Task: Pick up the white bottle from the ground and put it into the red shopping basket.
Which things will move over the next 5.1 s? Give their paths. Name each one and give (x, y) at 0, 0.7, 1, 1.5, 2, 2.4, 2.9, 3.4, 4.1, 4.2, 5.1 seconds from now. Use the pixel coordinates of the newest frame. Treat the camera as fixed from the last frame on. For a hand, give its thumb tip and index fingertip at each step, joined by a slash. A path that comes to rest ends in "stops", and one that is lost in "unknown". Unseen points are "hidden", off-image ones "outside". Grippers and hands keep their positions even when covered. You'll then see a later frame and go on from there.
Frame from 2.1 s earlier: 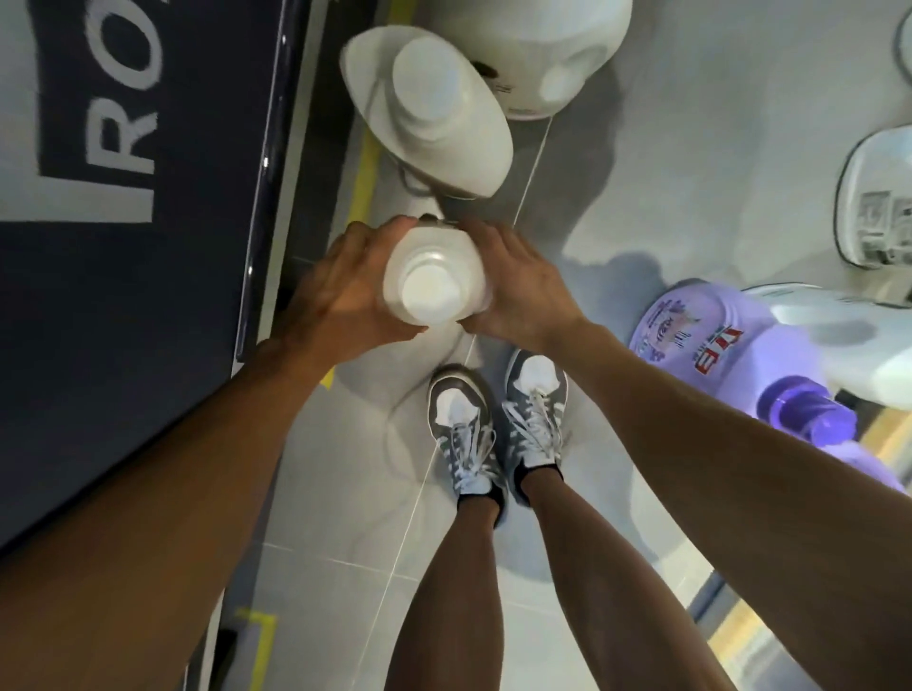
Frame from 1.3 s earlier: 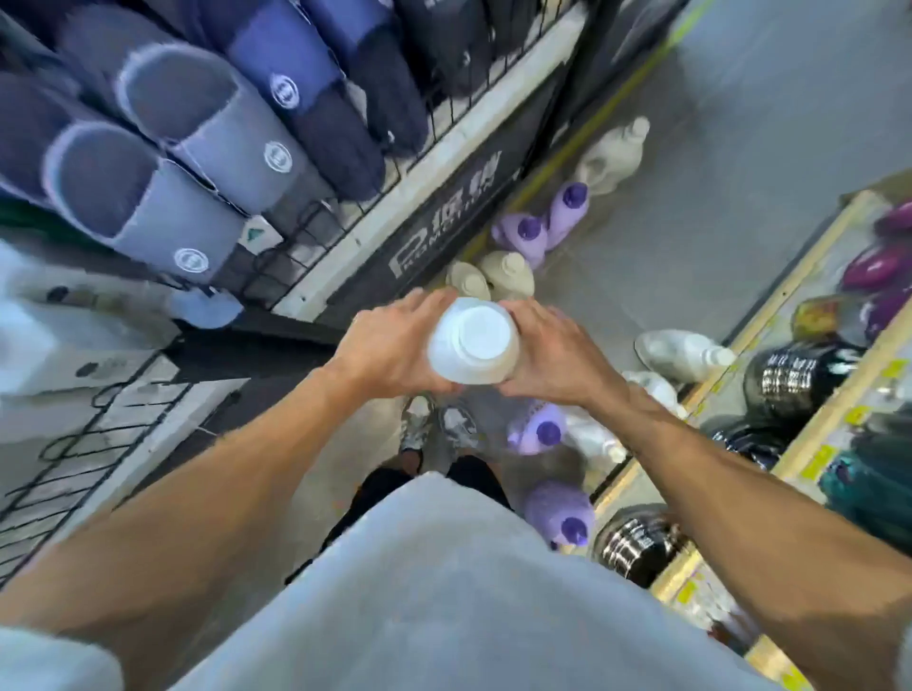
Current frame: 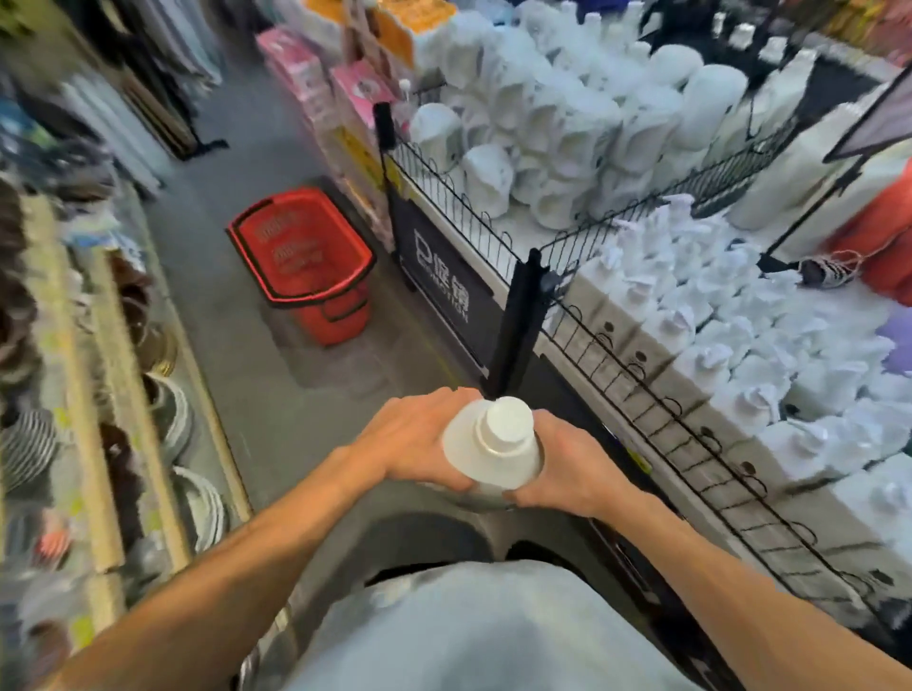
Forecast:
white detergent bottle: (493, 449) (267, 240) (191, 205) (171, 148) (213, 129) (269, 198) (304, 261) (308, 266) (275, 191) (275, 191) hidden
left hand: (478, 488)/(480, 421) (268, 262)/(251, 227) (191, 222)/(186, 191) (157, 158)/(176, 142) (197, 129)/(221, 127) (251, 194)/(274, 189) (294, 259)/(305, 254) (300, 259)/(293, 265) (268, 164)/(277, 156) (264, 142)/(274, 137) (273, 165)/(298, 164)
right hand: (500, 502)/(505, 425) (296, 259)/(277, 231) (217, 224)/(202, 194) (174, 166)/(192, 148) (204, 134)/(229, 135) (264, 199)/(283, 195) (302, 261)/(314, 258) (314, 262)/(318, 259) (286, 171)/(300, 167) (276, 147)/(293, 144) (237, 213)/(257, 226)

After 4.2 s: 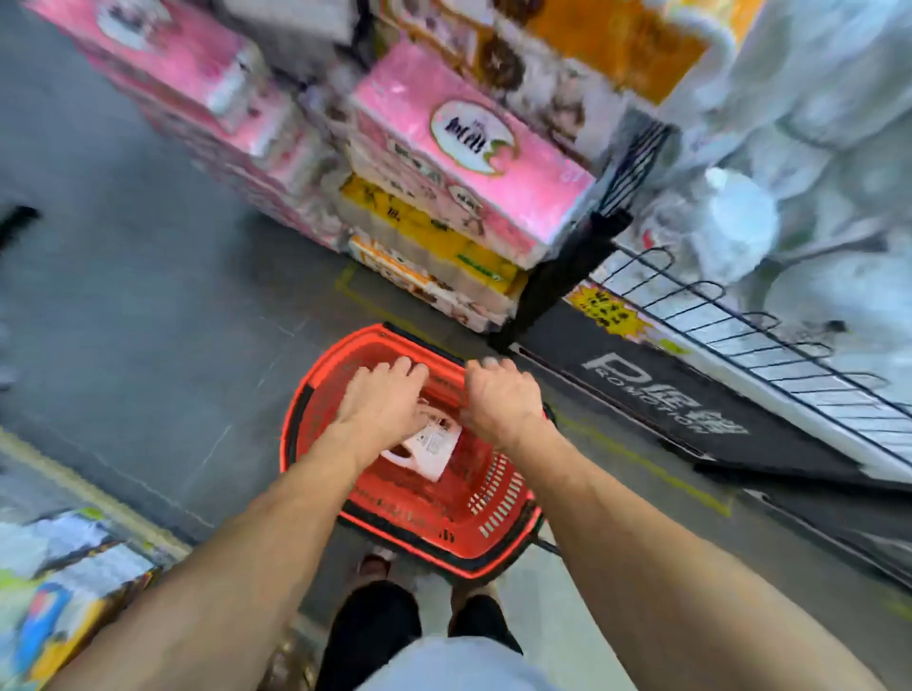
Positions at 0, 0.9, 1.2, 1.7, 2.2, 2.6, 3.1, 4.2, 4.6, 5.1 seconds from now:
left hand: (433, 413)/(420, 374) outside outside outside outside outside outside outside outside outside
right hand: (459, 409)/(472, 374) outside outside outside outside outside outside outside outside outside

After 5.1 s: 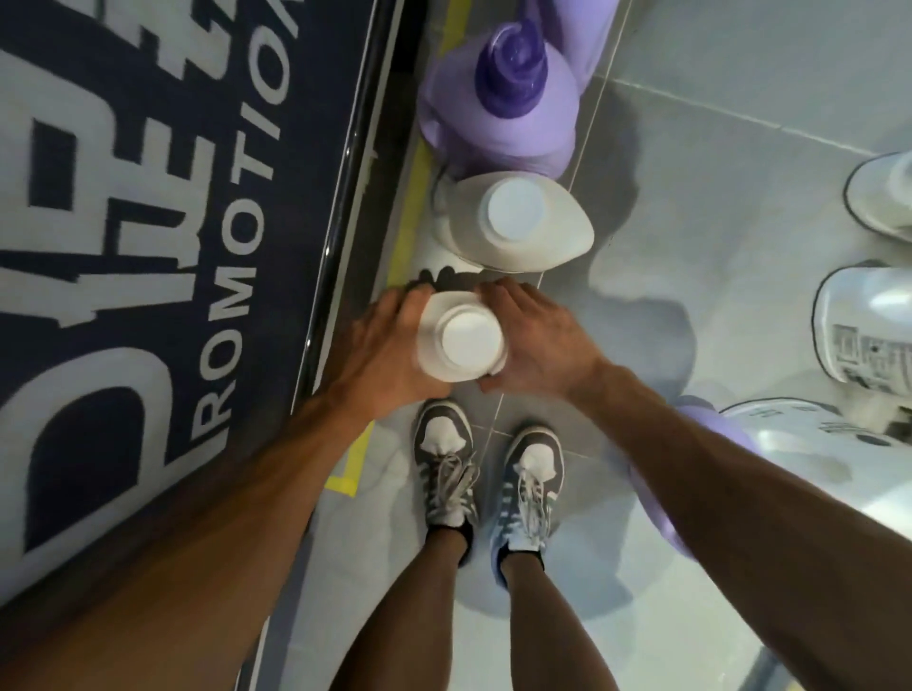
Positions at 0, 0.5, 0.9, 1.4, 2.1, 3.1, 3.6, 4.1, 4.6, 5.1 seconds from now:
white detergent bottle: (460, 336) outside hidden hidden hidden hidden outside outside outside outside

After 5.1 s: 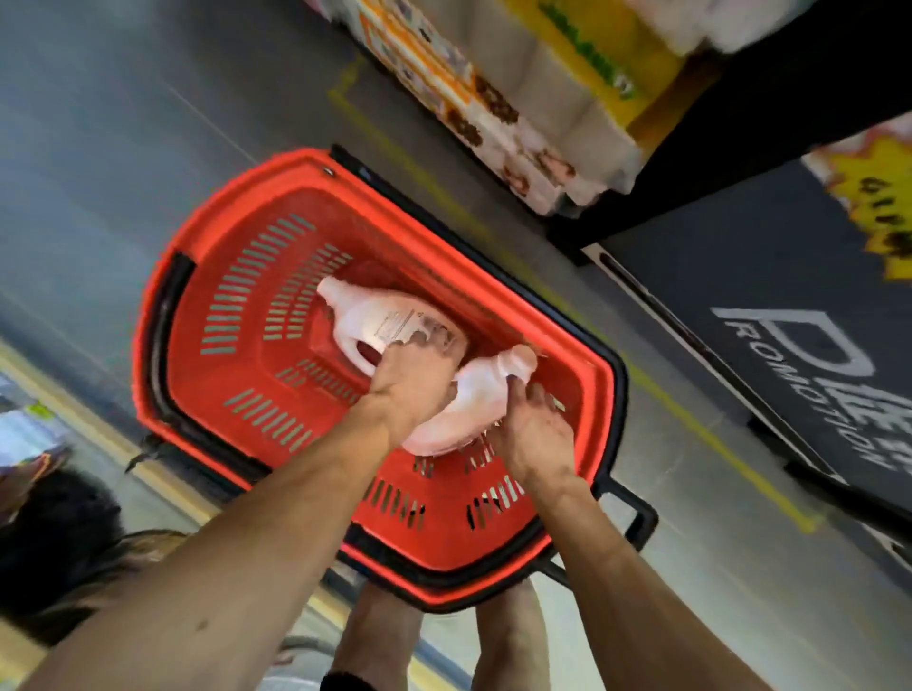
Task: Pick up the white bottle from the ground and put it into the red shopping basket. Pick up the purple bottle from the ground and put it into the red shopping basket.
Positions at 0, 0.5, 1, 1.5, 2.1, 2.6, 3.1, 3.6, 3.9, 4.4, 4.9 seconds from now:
white detergent bottle: (467, 403) (481, 426) stops
left hand: (456, 383)/(458, 333) (447, 561)/(443, 412) unknown
right hand: (491, 430)/(513, 384) (558, 528)/(586, 417) unknown

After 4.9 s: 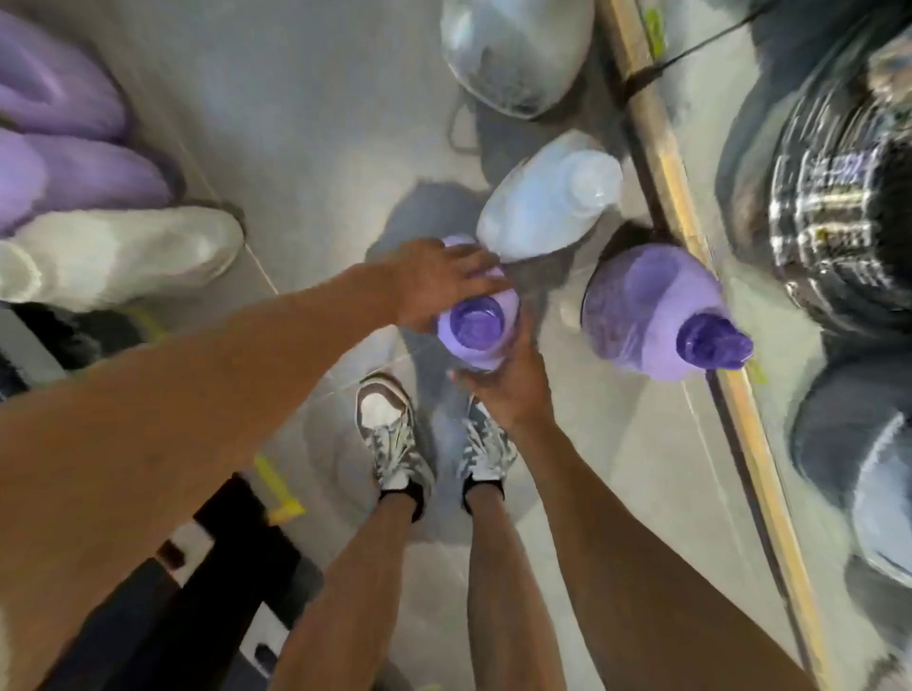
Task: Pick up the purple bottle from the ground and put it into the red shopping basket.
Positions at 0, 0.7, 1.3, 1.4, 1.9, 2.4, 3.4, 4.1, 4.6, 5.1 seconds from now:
purple detergent bottle: (476, 313) (467, 346) hidden hidden hidden hidden hidden outside outside outside
left hand: (430, 333)/(491, 274) (442, 397)/(450, 296) unknown
right hand: (445, 370)/(502, 303) (457, 404)/(480, 300) unknown

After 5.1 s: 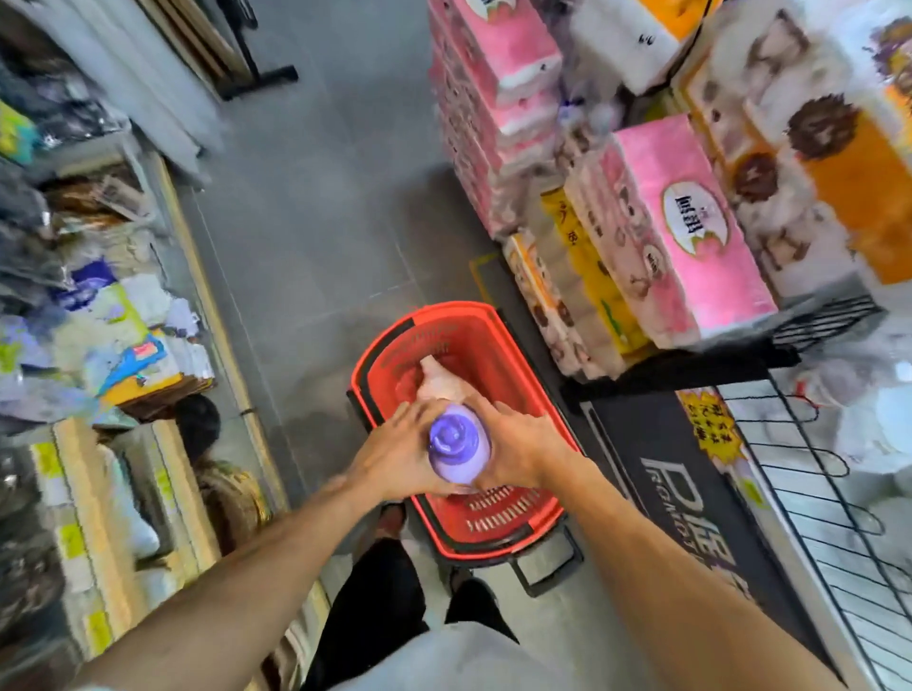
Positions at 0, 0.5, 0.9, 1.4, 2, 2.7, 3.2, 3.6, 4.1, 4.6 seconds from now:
purple detergent bottle: (457, 445) (444, 400) (438, 411) (435, 410) (435, 410) hidden hidden hidden hidden hidden
left hand: (463, 485)/(446, 412) (445, 415)/(440, 378) (424, 409)/(406, 391) (433, 379)/(431, 349) (600, 364)/(637, 315) outside outside outside outside outside
right hand: (458, 484)/(462, 396) (449, 420)/(448, 366) (453, 400)/(452, 383) (474, 391)/(476, 361) (664, 416)/(713, 380) outside unknown

